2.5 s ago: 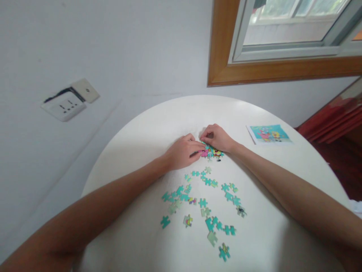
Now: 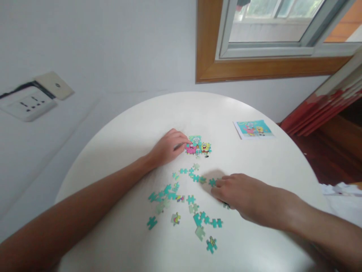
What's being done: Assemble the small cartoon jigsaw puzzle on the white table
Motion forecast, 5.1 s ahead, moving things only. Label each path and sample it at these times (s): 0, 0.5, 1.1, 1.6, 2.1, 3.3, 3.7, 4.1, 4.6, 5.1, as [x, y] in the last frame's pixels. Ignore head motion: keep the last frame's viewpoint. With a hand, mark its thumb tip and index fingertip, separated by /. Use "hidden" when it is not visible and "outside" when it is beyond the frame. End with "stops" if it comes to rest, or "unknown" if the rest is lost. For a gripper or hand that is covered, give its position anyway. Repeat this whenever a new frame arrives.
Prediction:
green puzzle piece with black mark: [226, 206] [216, 209] [206, 157] stops
left hand: [186, 144]/[193, 145] [186, 144]/[192, 145] [191, 153]/[199, 153] [192, 163]/[201, 161] [192, 162]/[200, 160] [192, 163]/[200, 160] [191, 163]/[202, 157] [192, 161]/[202, 154] [191, 150]/[198, 145] [189, 148]/[196, 145]
right hand: [232, 196]/[222, 204] [218, 201]/[212, 210] [207, 158]/[208, 161] [205, 151]/[203, 153] [204, 153]/[201, 155] [222, 143]/[210, 142] [221, 144]/[210, 144] [218, 147]/[207, 148] [208, 160]/[196, 164] [206, 207]/[211, 219]

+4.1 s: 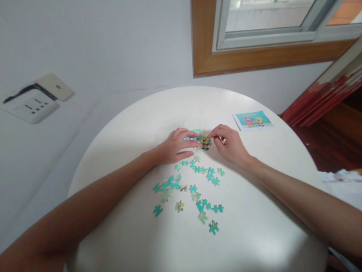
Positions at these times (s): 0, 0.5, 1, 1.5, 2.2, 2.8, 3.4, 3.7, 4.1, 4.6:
pink and yellow puzzle piece: [183, 188] [183, 188] [183, 188] [183, 188] [183, 188] [183, 189] [184, 193] [184, 173] [189, 146] [190, 147]
left hand: [192, 154]/[202, 147] [191, 143]/[197, 138] [189, 141]/[196, 138] [186, 139]/[193, 136] [186, 138]/[192, 136] [186, 138]/[192, 137] [186, 138]/[193, 138] [187, 138]/[192, 138] [189, 142]/[192, 139] [189, 141]/[192, 140]
right hand: [217, 139]/[207, 141] [207, 152]/[196, 156] [207, 195]/[212, 205] [208, 154]/[203, 159] [205, 153]/[198, 154] [185, 189]/[185, 191] [197, 191]/[183, 193] [194, 174]/[180, 177] [192, 146]/[191, 148] [192, 143]/[190, 146]

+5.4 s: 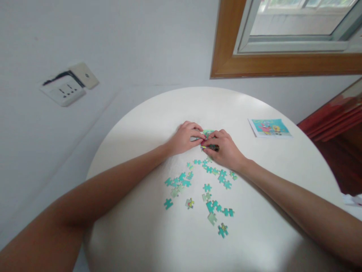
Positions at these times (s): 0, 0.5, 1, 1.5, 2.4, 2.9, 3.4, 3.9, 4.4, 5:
pale green and yellow puzzle piece: [190, 203] [190, 203] [190, 203] [190, 203] [196, 166] [216, 138] [205, 147] stops
left hand: [202, 141]/[205, 139] [202, 140]/[205, 139] [202, 140]/[205, 140] [202, 141]/[205, 140] [203, 141]/[206, 139] [196, 137]/[206, 143] [197, 140]/[202, 150] [197, 140]/[202, 150] [198, 141]/[209, 149] [197, 139]/[211, 145]
right hand: [204, 149]/[202, 147] [203, 150]/[201, 147] [205, 149]/[201, 147] [201, 166]/[194, 168] [200, 165]/[195, 169] [216, 135]/[216, 135] [210, 145]/[207, 149] [208, 146]/[206, 149] [223, 131]/[218, 130] [236, 128]/[228, 128]

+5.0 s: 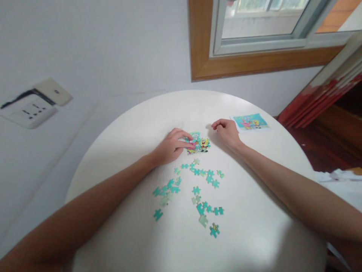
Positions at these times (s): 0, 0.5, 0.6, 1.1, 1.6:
right hand: [219, 128]/[212, 128] [217, 130]/[209, 131] [216, 130]/[209, 131] [216, 130]/[209, 131] [211, 143]/[206, 147]

